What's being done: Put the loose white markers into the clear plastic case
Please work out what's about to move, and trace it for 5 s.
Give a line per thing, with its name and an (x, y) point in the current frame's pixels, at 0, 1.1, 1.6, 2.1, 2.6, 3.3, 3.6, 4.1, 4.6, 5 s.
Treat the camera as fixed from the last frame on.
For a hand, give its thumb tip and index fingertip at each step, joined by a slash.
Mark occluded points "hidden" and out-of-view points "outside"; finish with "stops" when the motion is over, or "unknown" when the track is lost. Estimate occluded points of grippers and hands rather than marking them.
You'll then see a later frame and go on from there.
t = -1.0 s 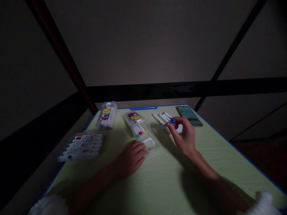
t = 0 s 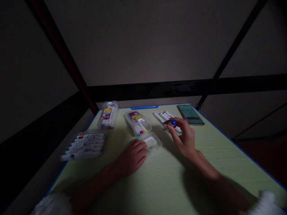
white marker with blue cap: (168, 126) (168, 128) (164, 128) (162, 129) (157, 133) (154, 135) stops
right hand: (169, 127)/(169, 122) (170, 130)/(174, 123) (167, 132)/(170, 124) (164, 132)/(164, 126) (158, 140)/(156, 133) (154, 143)/(150, 136) stops

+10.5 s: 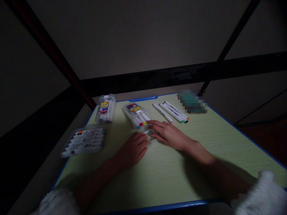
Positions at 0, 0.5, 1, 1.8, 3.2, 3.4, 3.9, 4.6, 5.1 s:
right hand: (152, 135)/(147, 130) (156, 133)/(147, 128) (157, 130)/(149, 125) (153, 132)/(151, 126) stops

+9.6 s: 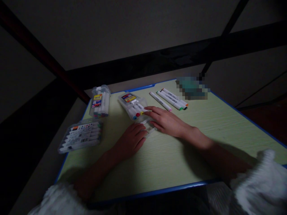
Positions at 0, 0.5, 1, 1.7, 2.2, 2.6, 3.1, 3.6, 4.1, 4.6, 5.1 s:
right hand: (152, 122)/(143, 115) (152, 122)/(143, 115) (152, 122)/(144, 112) (152, 122)/(144, 115) (153, 122)/(144, 115) (154, 119)/(146, 114) (154, 119)/(148, 112) (157, 115)/(152, 110) (158, 116)/(154, 111) (157, 116)/(155, 113) (160, 114)/(158, 111)

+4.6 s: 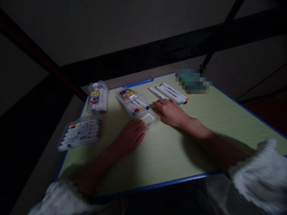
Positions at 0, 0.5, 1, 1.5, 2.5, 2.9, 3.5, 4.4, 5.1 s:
white marker with pale pink cap: (159, 96) (159, 96) (157, 94) (158, 96) (152, 96) (154, 99) (153, 102) (152, 106) (151, 104)
right hand: (156, 111)/(153, 108) (159, 109)/(157, 105) (164, 104)/(160, 99) (167, 104)/(162, 99) (164, 103)/(160, 98) (160, 104)/(157, 102) (158, 105)/(154, 105) (154, 109)/(153, 109) (155, 108)/(153, 108)

